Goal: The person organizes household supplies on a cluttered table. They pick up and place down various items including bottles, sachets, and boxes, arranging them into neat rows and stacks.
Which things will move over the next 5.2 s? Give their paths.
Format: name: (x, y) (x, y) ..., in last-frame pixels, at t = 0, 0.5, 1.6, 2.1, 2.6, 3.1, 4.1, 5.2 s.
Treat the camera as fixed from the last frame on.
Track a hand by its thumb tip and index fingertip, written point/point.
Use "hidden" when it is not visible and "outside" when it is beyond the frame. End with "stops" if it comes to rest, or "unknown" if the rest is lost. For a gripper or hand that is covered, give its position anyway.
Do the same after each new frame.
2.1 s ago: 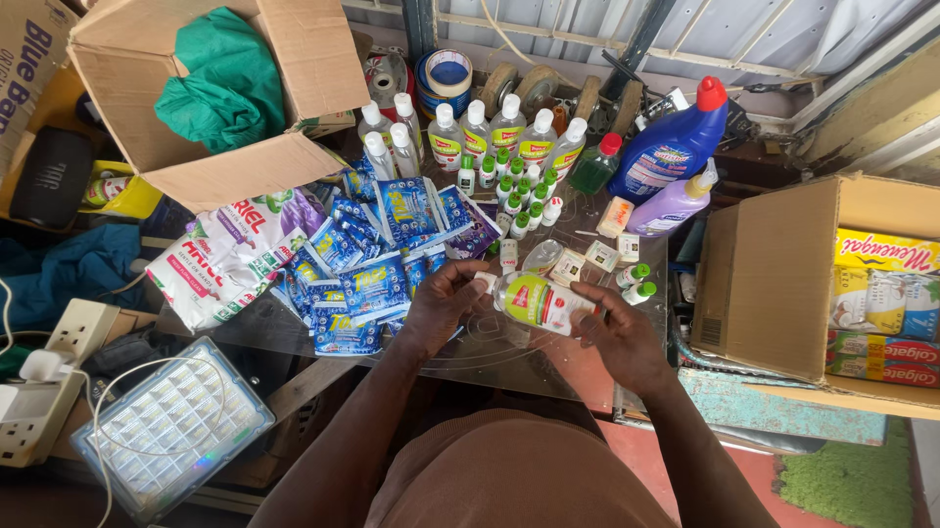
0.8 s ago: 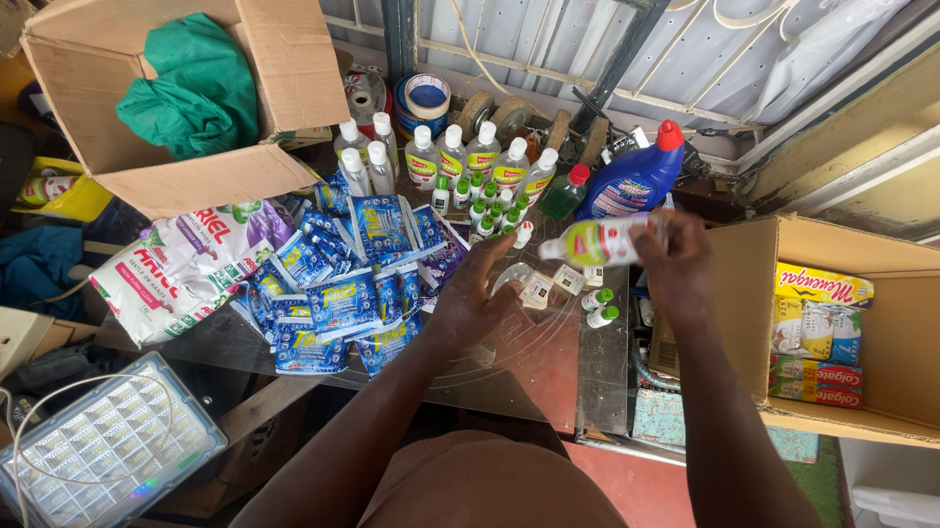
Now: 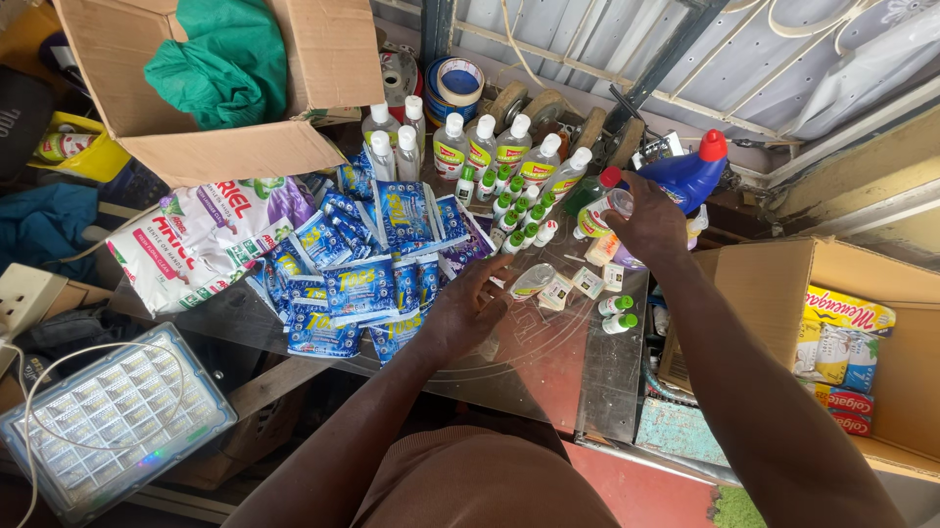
clear sanitizer bottle with yellow-green label: (602, 214) (601, 217) (599, 210) (602, 215) (594, 217) (585, 205) (592, 198) (457, 150)
left hand: (505, 302)/(507, 255) (504, 302)/(505, 255) (505, 302)/(510, 266) (509, 300)/(516, 266) (514, 300)/(518, 266) (512, 300)/(517, 267) (482, 298)/(487, 266) (448, 256)/(438, 217)
right hand: (606, 217)/(625, 173) (603, 227)/(625, 173) (610, 221)/(612, 182) (604, 217)/(624, 191) (598, 219)/(602, 187) (590, 212)/(594, 175) (591, 193)/(613, 181) (461, 166)/(468, 142)

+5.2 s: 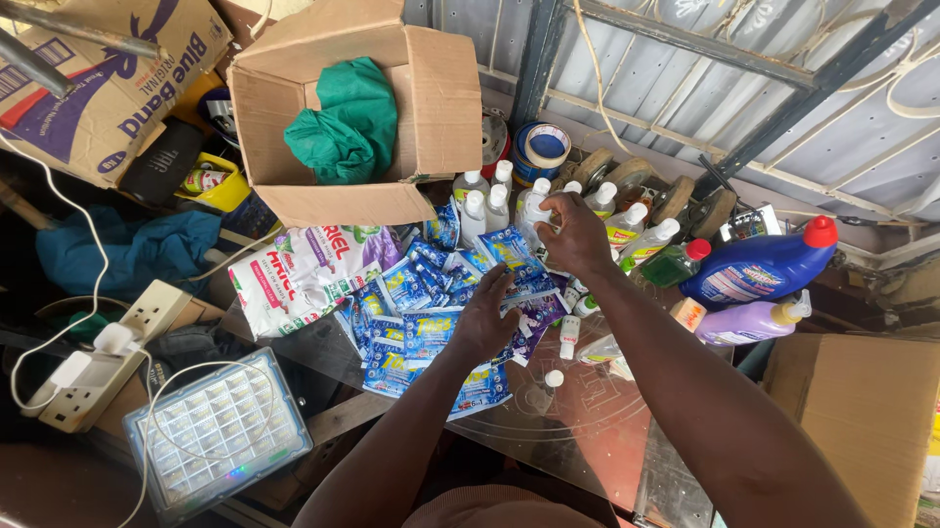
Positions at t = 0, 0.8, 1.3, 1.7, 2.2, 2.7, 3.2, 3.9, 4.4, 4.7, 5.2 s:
clear bottle with white label and cap: (502, 183) (502, 183) (502, 183) (502, 183) (494, 189) (538, 140) (562, 150) (527, 270) (525, 260) (536, 262) (584, 266)
left hand: (515, 313)/(509, 274) (497, 319)/(499, 297) (490, 311)/(494, 301) (477, 314)/(482, 304) (465, 320)/(469, 310) (464, 302)/(468, 291) (477, 296)/(475, 278) (500, 305)/(444, 253) (519, 291)/(509, 239) (529, 290)/(520, 241) (564, 278)/(554, 219)
right hand: (536, 227)/(545, 204) (620, 234)/(626, 216) (566, 228)/(565, 215) (546, 209)/(547, 198) (503, 179)/(489, 163) (577, 116)/(567, 97) (629, 143)/(626, 107) (605, 293)/(607, 258) (562, 326)/(576, 299) (583, 328)/(594, 303) (583, 250)/(599, 189)

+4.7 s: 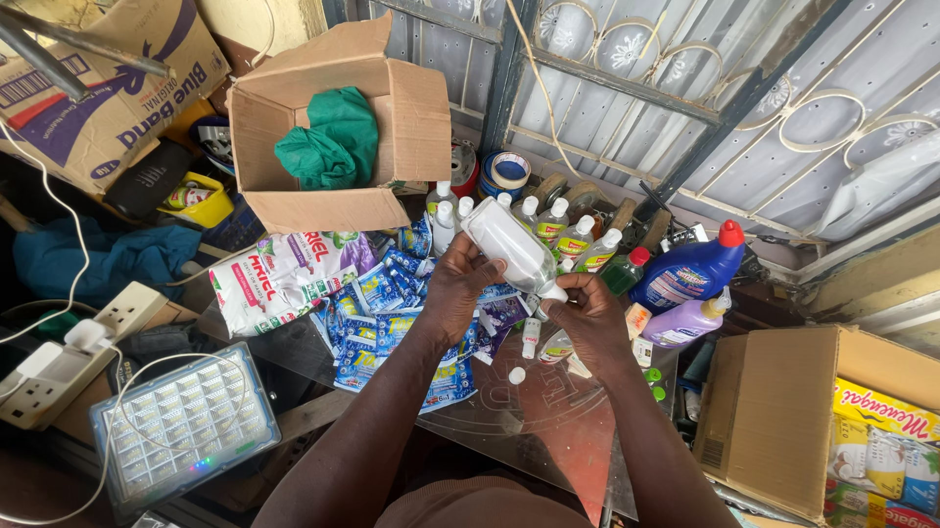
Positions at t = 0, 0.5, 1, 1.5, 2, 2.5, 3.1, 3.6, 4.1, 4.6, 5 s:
clear bottle with white label and cap: (510, 246) (549, 246) (542, 161) (493, 158) (486, 184) (489, 188) (484, 194) (482, 196) (485, 209) stops
open cardboard box holding green cloth: (338, 138) (338, 138) (338, 138) (338, 138) (338, 138) (338, 138) (338, 138) (338, 138) (338, 138) (361, 130) (355, 123)
left hand: (503, 266)/(497, 228) (532, 258)/(525, 213) (473, 283)/(461, 256) (463, 298)/(452, 274) (460, 295)/(453, 271) (456, 302)/(450, 280) (457, 300)/(451, 279) (456, 300)/(450, 280) (457, 304)/(449, 283) (363, 188)/(392, 217) (350, 181)/(334, 196)
right hand: (549, 307)/(558, 286) (547, 233)/(559, 188) (547, 152)/(565, 126) (495, 151)/(506, 125) (483, 185)/(493, 154) (481, 194)/(495, 171) (474, 190)/(497, 184) (476, 191)/(500, 188) (473, 188)/(500, 175) (488, 160)/(501, 135) (491, 174)/(506, 146)

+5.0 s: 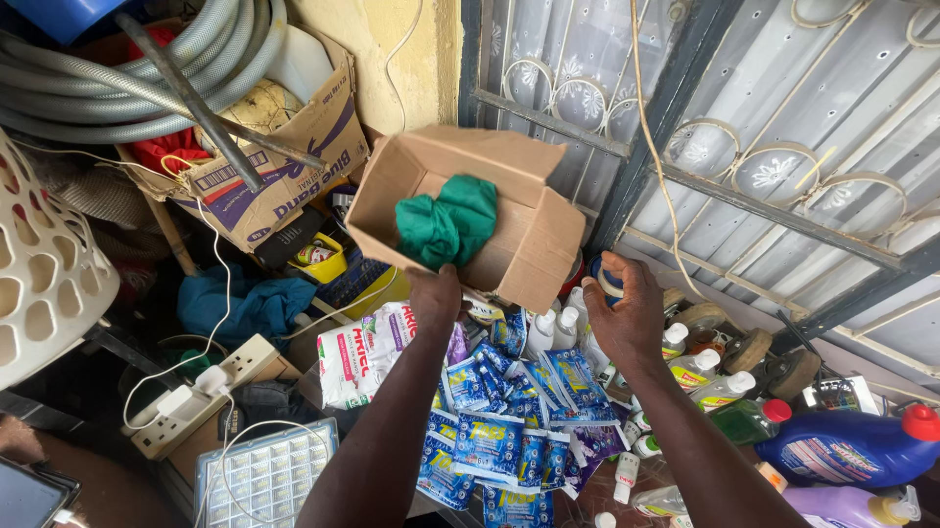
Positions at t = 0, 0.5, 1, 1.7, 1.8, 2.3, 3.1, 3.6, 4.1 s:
open cardboard box holding green cloth: (463, 220) (479, 185) (473, 191) (476, 199) (473, 200) (482, 214) (487, 215) (492, 224) (480, 213)
left hand: (447, 265)/(430, 276) (465, 208)/(433, 209) (454, 231)/(420, 217) (475, 255)/(473, 239) (472, 259)/(472, 244) (478, 272)/(479, 258) (479, 253)/(485, 228) (448, 99)/(437, 87) (424, 145)/(404, 132)
right hand: (587, 283)/(606, 258) (593, 309)/(605, 291) (606, 322)/(617, 310) (589, 350)/(599, 332) (585, 319)/(597, 303) (536, 201)/(550, 156) (582, 205)/(580, 192) (579, 192)/(577, 182) (583, 179)/(587, 174)

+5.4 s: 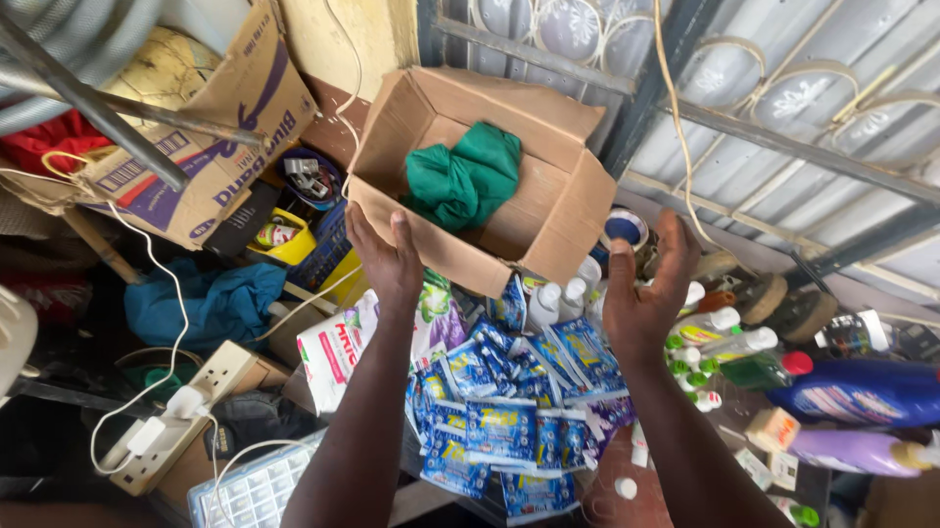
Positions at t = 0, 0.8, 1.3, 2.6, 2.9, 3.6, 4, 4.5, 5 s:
blue Toss detergent sachet: (539, 494) (539, 494) (539, 494) (616, 515) outside outside outside outside outside
blue Toss detergent sachet: (501, 433) (501, 433) (501, 433) (501, 433) (537, 442) (631, 521) outside outside outside
left hand: (400, 211)/(353, 199) (536, 418)/(541, 404) (496, 402)/(501, 385) (496, 432)/(484, 424) (518, 426)/(509, 418) (600, 495)/(598, 482) outside/(611, 512) outside/(619, 501) outside
right hand: (618, 245)/(667, 212) (627, 473)/(627, 446) (607, 484)/(609, 459) outside/(660, 502) outside outside outside outside outside

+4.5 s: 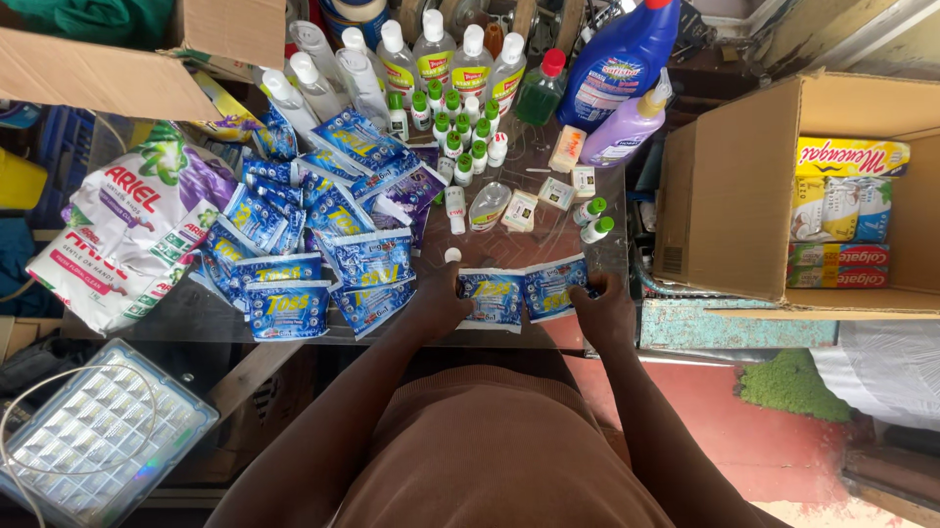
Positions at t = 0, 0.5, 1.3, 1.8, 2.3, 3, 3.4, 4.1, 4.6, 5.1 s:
blue Toss detergent sachet: (491, 299) (497, 304) (472, 308) stops
small white bottle cap: (452, 255) (452, 255) (480, 216) (503, 185) (497, 192) (496, 191) (493, 191) (546, 137) (559, 70) (548, 63)
small clear sanitizer bottle with yellow-red label: (488, 205) (488, 205) (488, 205) (483, 206) (484, 205) (484, 203) (480, 203) (516, 165) (536, 107) (525, 101)
left hand: (474, 305)/(461, 272) (480, 294)/(471, 292) (422, 285)/(420, 276) (489, 225)/(472, 183) (495, 220)/(483, 184) (493, 221)/(481, 185) (491, 220)/(480, 184) (480, 216)/(473, 182) (467, 222)/(465, 193) (463, 218)/(461, 193)
right hand: (573, 290)/(593, 280) (514, 298)/(521, 267) (444, 277)/(435, 256) (508, 197)/(493, 167) (496, 207)/(485, 180) (486, 212)/(489, 180) (486, 212)/(489, 183) (528, 152)/(544, 125) (540, 81)/(558, 67) (532, 74)/(552, 51)

